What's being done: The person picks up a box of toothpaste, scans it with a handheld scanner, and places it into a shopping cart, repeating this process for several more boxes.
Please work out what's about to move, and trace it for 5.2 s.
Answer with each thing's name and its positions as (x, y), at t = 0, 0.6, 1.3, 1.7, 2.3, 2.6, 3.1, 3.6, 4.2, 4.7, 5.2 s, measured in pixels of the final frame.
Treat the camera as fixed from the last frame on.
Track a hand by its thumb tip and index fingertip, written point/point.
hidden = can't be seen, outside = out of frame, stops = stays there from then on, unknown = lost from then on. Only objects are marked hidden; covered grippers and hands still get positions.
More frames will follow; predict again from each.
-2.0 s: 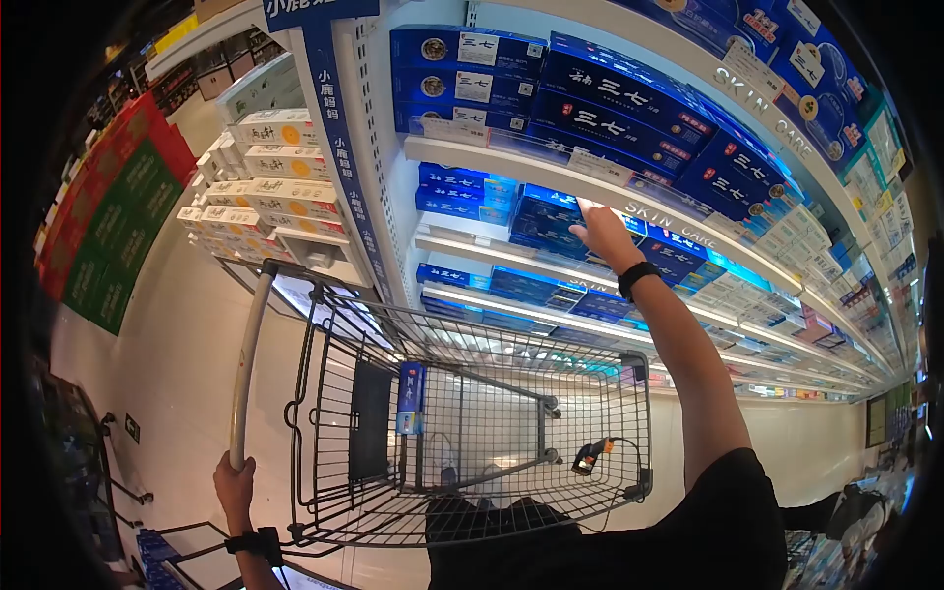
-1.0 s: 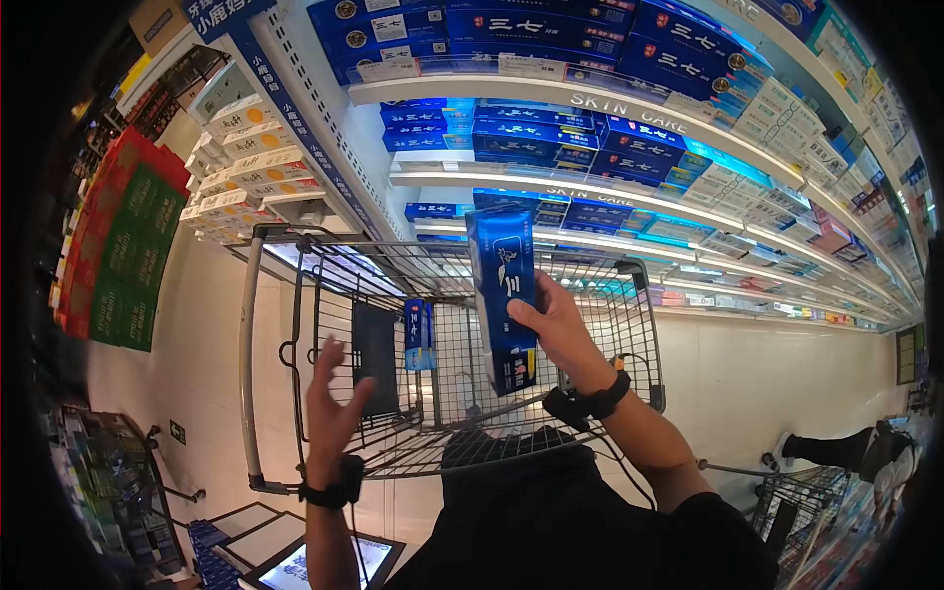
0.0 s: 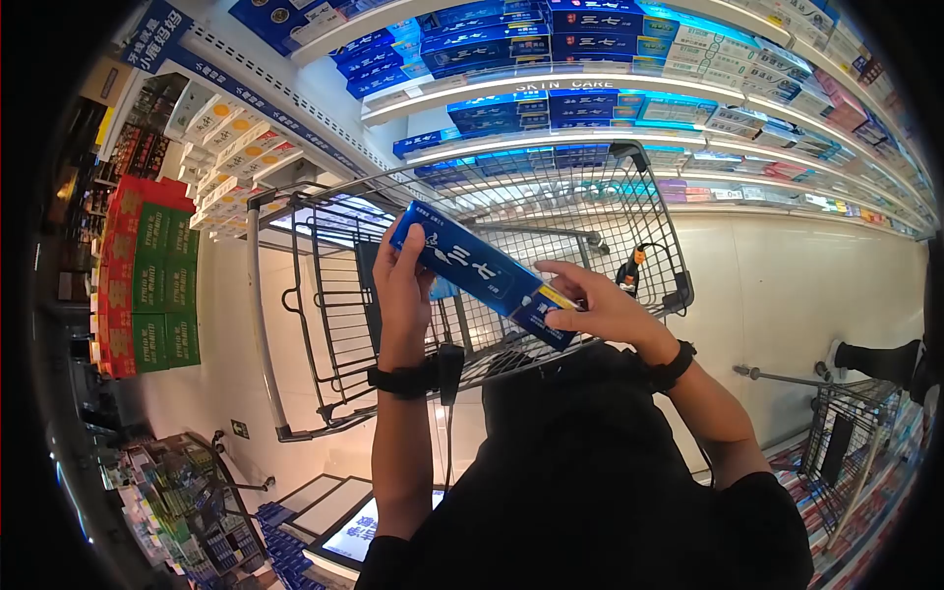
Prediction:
blue toothpaste box: (484, 274) (529, 264) (528, 262) (528, 267) (546, 260) (551, 268) (545, 274) (540, 270) (526, 271) (509, 259) (495, 261)
left hand: (417, 228)/(420, 218) (464, 261)/(449, 230) (437, 243)/(441, 231) (437, 252)/(442, 242) (449, 265)/(456, 234) (484, 302)/(475, 234) (432, 261)/(468, 249) (424, 266)/(460, 252) (413, 280)/(444, 263) (432, 271)/(434, 255) (483, 273)/(479, 258)
right hand: (547, 323)/(539, 269) (627, 224)/(613, 210) (610, 225)/(600, 210) (616, 224)/(599, 210) (642, 216)/(612, 213) (642, 223)/(610, 220) (642, 226)/(611, 222) (642, 226)/(613, 219) (632, 231)/(607, 223) (613, 246)/(596, 232) (590, 251)/(582, 228)

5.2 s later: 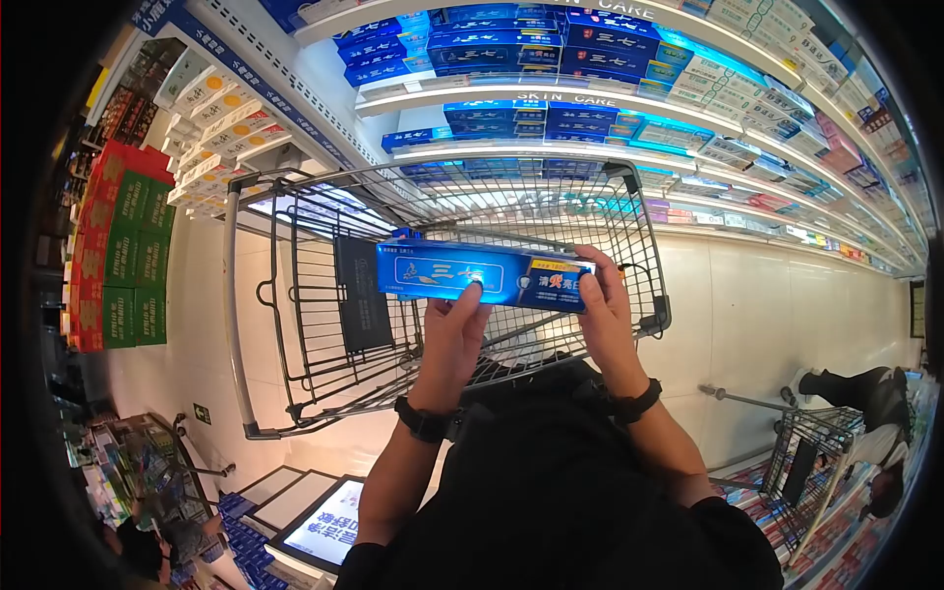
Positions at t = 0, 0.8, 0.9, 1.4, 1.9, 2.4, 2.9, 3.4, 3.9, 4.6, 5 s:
blue toothpaste box: (485, 276) (475, 277) (476, 276) (506, 285) (517, 301) (516, 300) (517, 301) (515, 299) (517, 293) stops
left hand: (472, 287)/(468, 271) (502, 297)/(495, 272) (500, 296)/(494, 270) (419, 287)/(415, 271) (435, 287)/(431, 267) (432, 283)/(433, 271) (428, 282)/(433, 271) (409, 277)/(431, 267) (407, 278)/(433, 271) (411, 280)/(434, 265) (445, 299)/(428, 268)
right hand: (584, 276)/(576, 250) (545, 299)/(560, 251) (547, 298)/(562, 248) (581, 289)/(597, 242) (587, 282)/(592, 247) (583, 280)/(587, 248) (589, 280)/(587, 252) (607, 270)/(592, 253) (608, 269)/(596, 251) (596, 293)/(598, 250) (617, 278)/(601, 262)

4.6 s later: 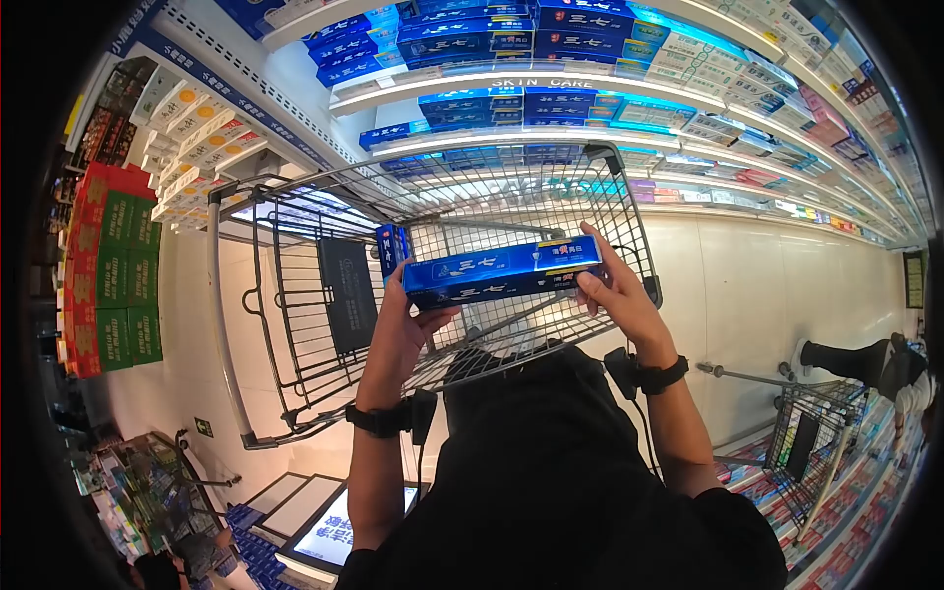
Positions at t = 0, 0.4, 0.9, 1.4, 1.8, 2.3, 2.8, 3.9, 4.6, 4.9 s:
blue toothpaste box: (501, 271) (498, 281) (499, 282) (495, 291) (509, 318) (452, 445) (399, 509) (409, 240) (409, 253) (409, 253)
left hand: (390, 277)/(414, 261) (426, 294)/(408, 264) (393, 279)/(413, 259) (381, 277)/(414, 263) (391, 290)/(427, 277) (395, 382)/(394, 344) (383, 415)/(387, 389) (444, 386)/(445, 371) (443, 392)/(444, 374) (448, 393)/(446, 380)
right hand: (580, 278)/(581, 234) (601, 262)/(584, 246) (589, 277)/(601, 224) (590, 290)/(598, 227) (618, 283)/(597, 243) (590, 363)/(576, 320) (517, 452)/(505, 409) (419, 278)/(427, 277) (426, 276)/(439, 279) (420, 255)/(431, 254)

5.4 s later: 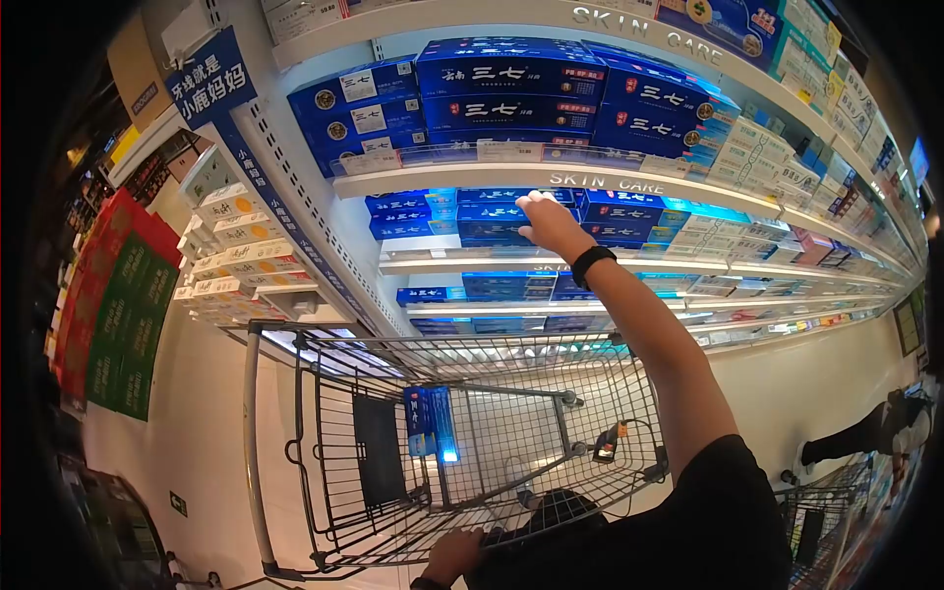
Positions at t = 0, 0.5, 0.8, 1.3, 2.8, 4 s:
blue toothpaste box: (512, 215) (508, 214) (505, 214) (505, 352) (527, 487) (533, 479)
left hand: (486, 550)/(479, 537) (487, 549)/(479, 537) (483, 549)/(480, 536) (502, 544)/(482, 496) (435, 495)/(457, 485) (450, 503)/(455, 467)
right hand: (521, 231)/(520, 206) (530, 230)/(527, 205) (529, 232)/(528, 207) (555, 369)/(553, 335) (602, 511)/(602, 476) (621, 495)/(627, 449)

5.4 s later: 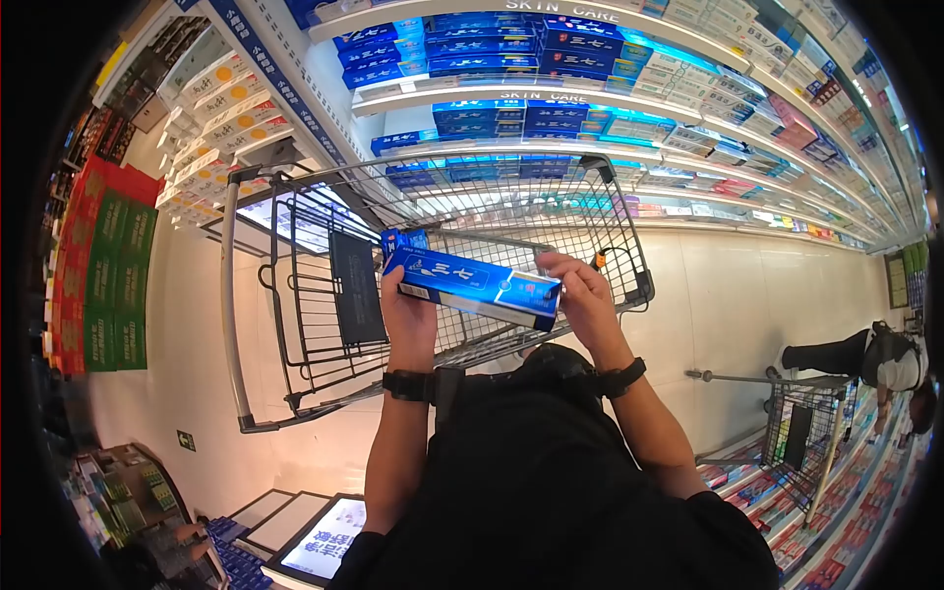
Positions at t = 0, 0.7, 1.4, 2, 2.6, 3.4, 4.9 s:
blue toothpaste box: (474, 286) (465, 276) (418, 260) (414, 242) stops
blue toothpaste box: (484, 63) (484, 63) (484, 63) (484, 63) (475, 65) (473, 64) (489, 262)
left hand: (399, 268)/(406, 249) (432, 332)/(417, 312) (447, 358)/(437, 345) (447, 359)/(442, 351) (448, 360)/(440, 354) (450, 360)/(441, 353) (407, 266)/(416, 258)
right hand: (570, 275)/(550, 273) (472, 280)/(477, 289) (419, 279)/(429, 280) (432, 196)/(429, 191) (499, 61)/(496, 60) (497, 68)/(495, 56) (591, 231)/(593, 201)

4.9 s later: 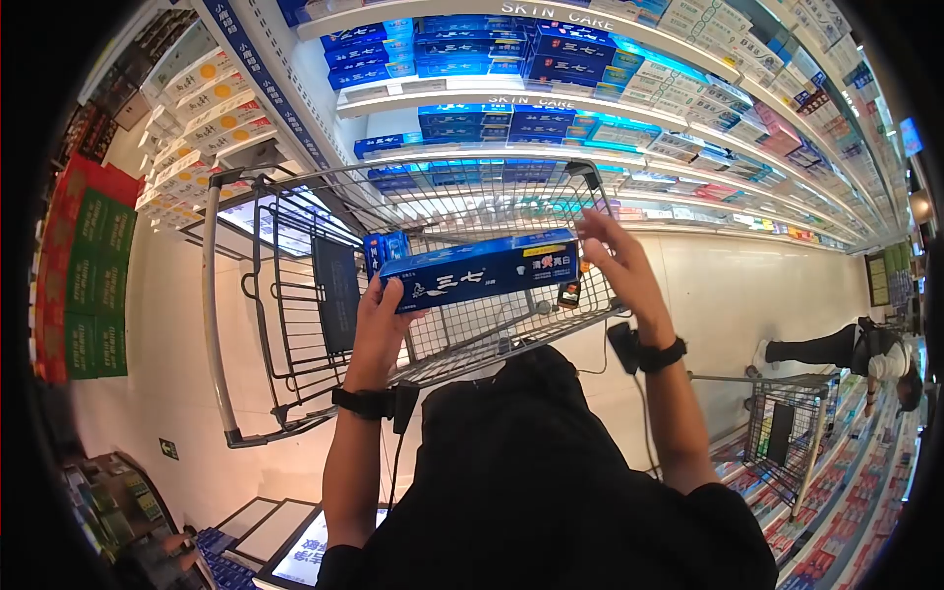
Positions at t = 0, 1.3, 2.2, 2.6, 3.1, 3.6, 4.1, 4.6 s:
blue toothpaste box: (479, 271) (491, 287) (481, 288) (485, 298) (480, 313) (465, 295) (405, 258) (395, 264)
left hand: (398, 277)/(406, 268) (411, 295)/(396, 253) (374, 267)/(412, 269) (400, 280)/(414, 266) (407, 310)/(410, 256) (417, 342)/(405, 315) (457, 372)/(436, 351) (459, 375)/(438, 354)
right hand: (586, 244)/(585, 213) (582, 272)/(573, 260) (570, 311)/(565, 251) (575, 317)/(569, 263) (548, 308)/(527, 306) (474, 308)/(486, 314) (400, 266)/(413, 280) (393, 279)/(408, 283)

